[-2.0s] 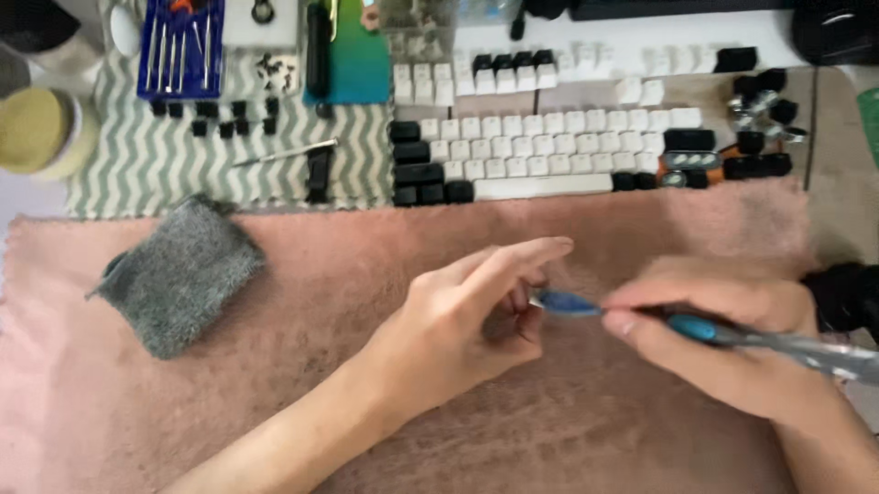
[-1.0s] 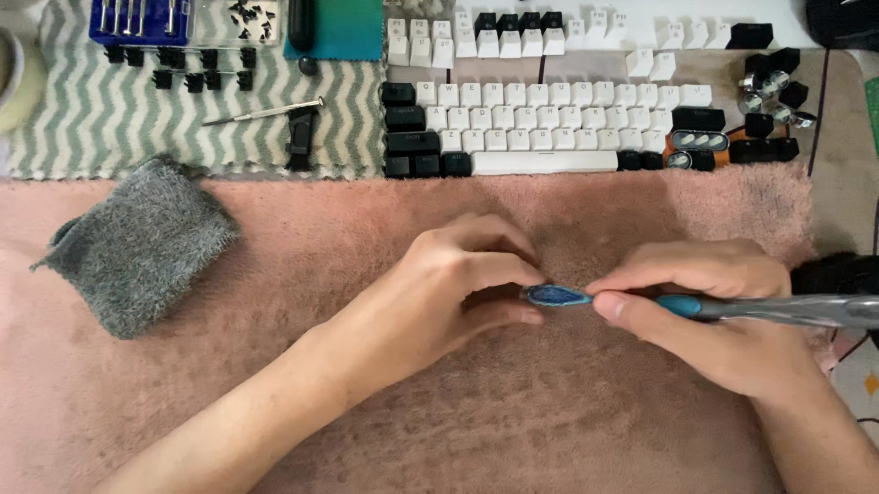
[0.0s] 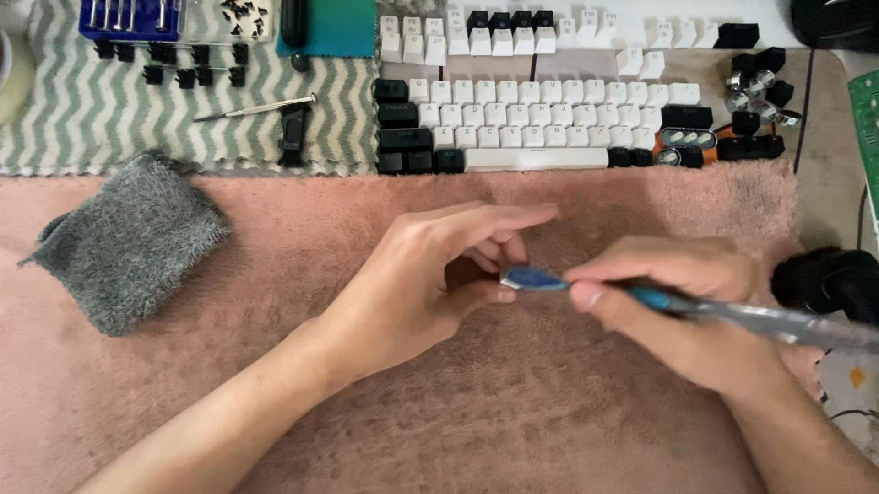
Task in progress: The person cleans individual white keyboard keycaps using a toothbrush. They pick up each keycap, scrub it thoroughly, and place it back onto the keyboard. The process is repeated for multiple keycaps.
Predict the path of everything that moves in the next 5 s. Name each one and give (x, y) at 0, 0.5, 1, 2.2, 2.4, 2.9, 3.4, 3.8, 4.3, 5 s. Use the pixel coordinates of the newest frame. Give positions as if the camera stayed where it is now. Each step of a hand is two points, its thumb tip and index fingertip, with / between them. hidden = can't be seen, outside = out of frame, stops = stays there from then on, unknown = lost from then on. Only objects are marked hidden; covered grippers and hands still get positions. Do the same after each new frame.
blue and gray toothbrush: (694, 307) (716, 290) (721, 284) (773, 270) (807, 259) (821, 259) (819, 260) (814, 262) (810, 262) (829, 261)
white keycap: (508, 281) (529, 272) (542, 286) (550, 207) (581, 112) (603, 65) (617, 62) stops
white keycap: (545, 40) (545, 40) (545, 40) (545, 40) (545, 40) (545, 40) (545, 40) (545, 40) (550, 43) (588, 32)
left hand: (506, 292)/(553, 211) (532, 302)/(560, 195) (537, 316)/(568, 221) (543, 232)/(554, 188) (562, 124)/(587, 94) (588, 60)/(616, 59) (565, 12)/(584, 14) (548, 55)/(559, 13) (550, 58)/(547, 37) (586, 45)/(588, 18)
right hand: (579, 294)/(569, 281) (616, 280)/(603, 263) (617, 282)/(596, 264) (645, 241)/(629, 219) (680, 201)/(670, 189) (694, 192)/(687, 169) (699, 192)/(691, 169) (692, 195)/(686, 174) (690, 196)/(682, 172) (705, 190)/(700, 171)

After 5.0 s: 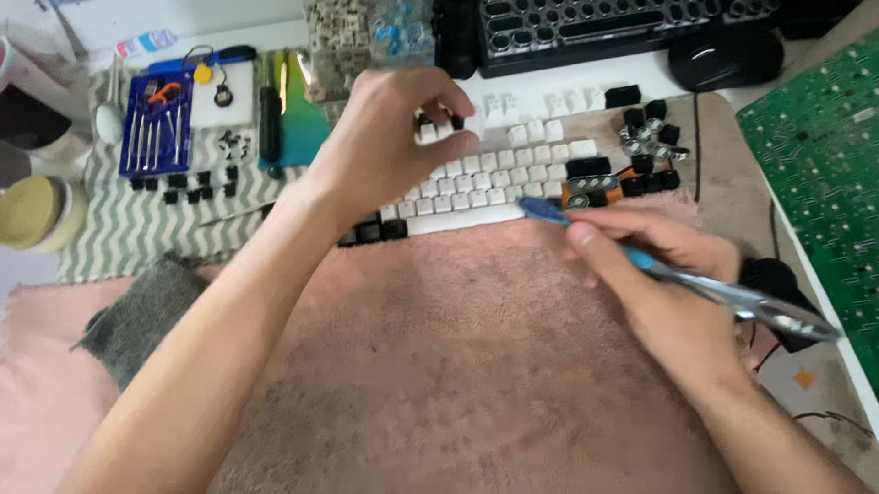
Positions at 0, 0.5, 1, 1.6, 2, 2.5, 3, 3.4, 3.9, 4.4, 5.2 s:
blue and gray toothbrush: (676, 276) (596, 330) (593, 303) (610, 304) (608, 299) (617, 293) (619, 300) (684, 260) (717, 252) (720, 246) (726, 248)
white keycap: (471, 126) (464, 295) (453, 303) (480, 323) (478, 321) (492, 302) (470, 293) (488, 154) (509, 135) stops
left hand: (471, 135)/(467, 117) (448, 321)/(465, 259) (451, 322)/(469, 254) (480, 329)/(488, 286) (483, 324)/(486, 293) (473, 310)/(484, 277) (472, 311)/(481, 284) (485, 165)/(493, 136) (502, 130)/(516, 128) (437, 141)/(443, 114) (447, 123)/(464, 100)
right hand: (573, 231)/(569, 217) (498, 316)/(489, 306) (519, 304)/(514, 295) (527, 305)/(520, 298) (519, 315)/(505, 308) (532, 292)/(520, 280) (540, 304)/(527, 291) (580, 233)/(574, 224) (621, 204)/(613, 195) (625, 193)/(622, 187) (623, 194)/(620, 191)

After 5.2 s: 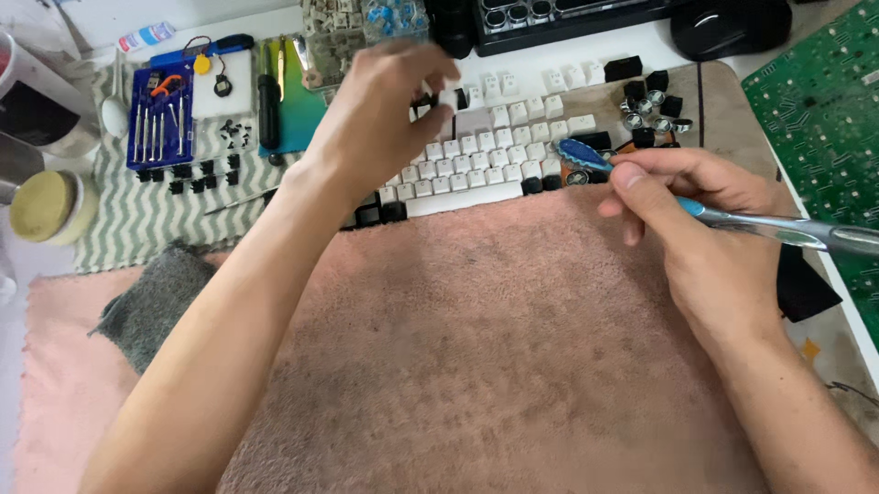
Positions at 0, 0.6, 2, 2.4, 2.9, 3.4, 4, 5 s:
blue and gray toothbrush: (722, 218) (597, 288) (572, 307) (576, 319) (574, 300) (570, 297) (577, 283) (621, 268)
white keycap: (448, 100) (416, 280) (437, 316) (438, 310) (422, 299) (417, 291) (423, 296) (423, 261)
left hand: (440, 103)/(456, 78) (424, 297)/(434, 259) (447, 339)/(446, 294) (446, 336)/(450, 300) (429, 320)/(424, 298) (424, 321)/(416, 290) (423, 320)/(439, 265) (429, 278)/(432, 253)
right hand: (618, 167)/(615, 164) (500, 286)/(495, 284) (506, 316)/(493, 303) (507, 324)/(492, 317) (501, 292)/(495, 289) (508, 300)/(499, 293) (521, 292)/(513, 282) (534, 261)/(525, 257)

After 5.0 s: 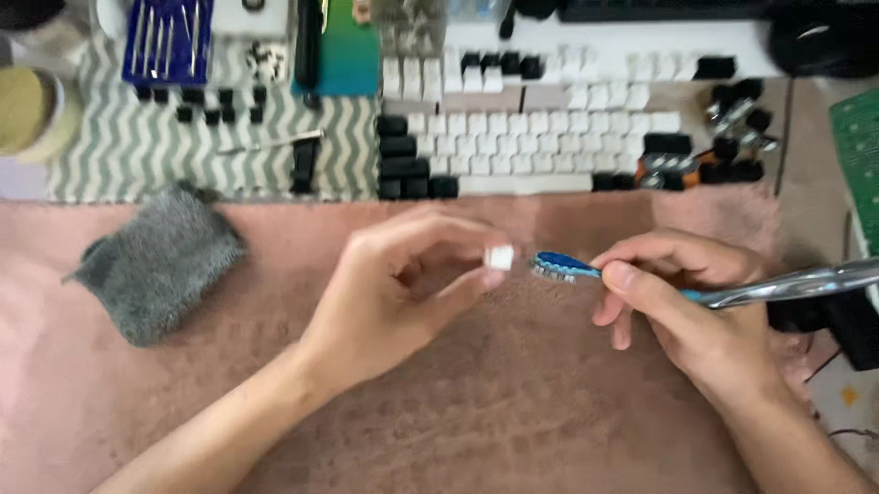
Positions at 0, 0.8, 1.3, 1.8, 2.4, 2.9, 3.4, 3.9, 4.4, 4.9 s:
blue and gray toothbrush: (714, 296) (756, 284) (760, 285) (778, 284) (778, 283) (775, 279) (781, 279) (676, 335) (638, 349) (646, 351)
white keycap: (499, 257) (557, 95) stops
white keycap: (493, 81) (493, 81) (493, 81) (493, 81) (492, 81) (491, 82) (505, 79) (489, 300) stops
left hand: (502, 277)/(509, 248) (552, 96)/(559, 89) (554, 73)/(563, 79) (484, 91)/(487, 73) (492, 71)/(505, 76) (489, 95)/(490, 81) (516, 88)/(541, 46) (484, 322)/(509, 272) (463, 312)/(493, 249) (488, 324)/(491, 263)
right hand: (607, 271)/(595, 264) (630, 250)/(615, 245) (636, 248)/(622, 244) (651, 240)/(637, 239) (652, 240)/(640, 239) (651, 238)/(637, 234) (654, 237)/(643, 244) (562, 306)/(549, 306) (537, 332)/(533, 321) (557, 329)/(545, 321)

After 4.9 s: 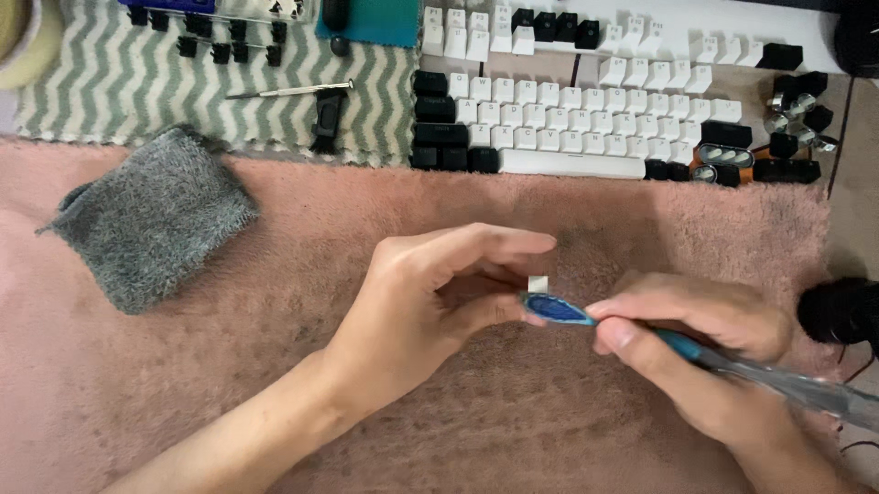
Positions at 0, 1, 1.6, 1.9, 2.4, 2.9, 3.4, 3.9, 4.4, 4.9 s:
blue and gray toothbrush: (706, 355) (737, 331) (736, 342) (738, 355) (801, 291) (721, 281) (710, 278) (717, 277) (713, 277) (752, 277)
white keycap: (537, 285) (552, 275) (541, 265) (544, 269) (523, 237) (597, 57) (595, 67) stops
white keycap: (523, 41) (523, 41) (523, 41) (523, 41) (523, 41) hidden hidden hidden hidden (497, 225)
left hand: (538, 315)/(551, 247) (554, 305)/(547, 217) (544, 294)/(548, 229) (542, 300)/(554, 236) (523, 264)/(527, 206) (589, 40)/(605, 33) (599, 35)/outside (513, 57)/(497, 42) (481, 39)/(504, 52) (461, 262)/(507, 229)
right hand: (603, 324)/(588, 314) (638, 290)/(619, 278) (640, 312)/(621, 291) (633, 313)/(609, 300) (663, 253)/(645, 248) (607, 254)/(594, 249) (604, 254)/(591, 252) (605, 256)/(593, 251) (604, 255)/(591, 250) (637, 240)/(621, 233)

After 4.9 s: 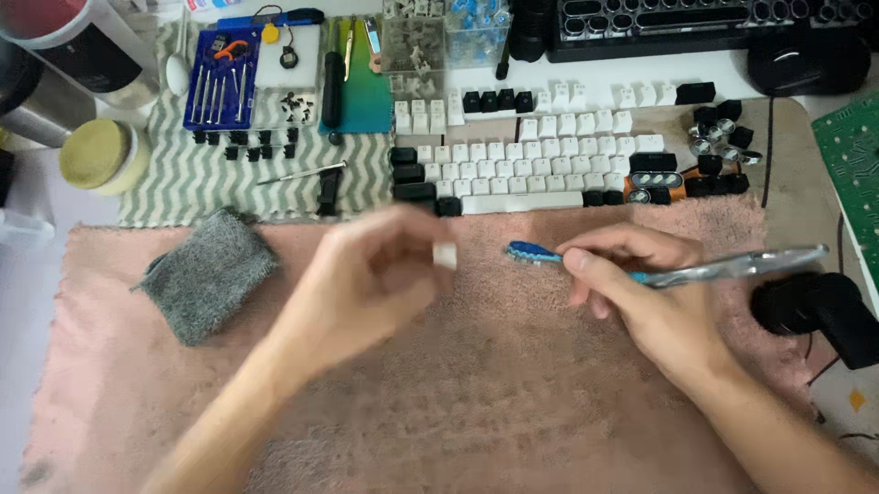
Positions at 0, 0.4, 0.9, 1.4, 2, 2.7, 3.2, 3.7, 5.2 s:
blue and gray toothbrush: (665, 277) (616, 319) (589, 345) (620, 330) (622, 311) (660, 306) (654, 310) (656, 315) (660, 316)
white keycap: (445, 255) (465, 313) (468, 304) (472, 294) (481, 306) (489, 115) (510, 123) stops
left hand: (425, 287)/(453, 257) (469, 335)/(473, 261) (448, 348)/(477, 280) (468, 327)/(467, 286) (474, 318)/(479, 291) (486, 119)/(487, 102) (509, 122)/(509, 120) (479, 115)/(504, 86) (542, 90)/(547, 104)
right hand: (569, 257)/(559, 253) (519, 315)/(506, 302) (489, 330)/(486, 325) (518, 313)/(504, 304) (534, 298)/(517, 289) (552, 286)/(542, 277) (549, 290)/(542, 283) stops

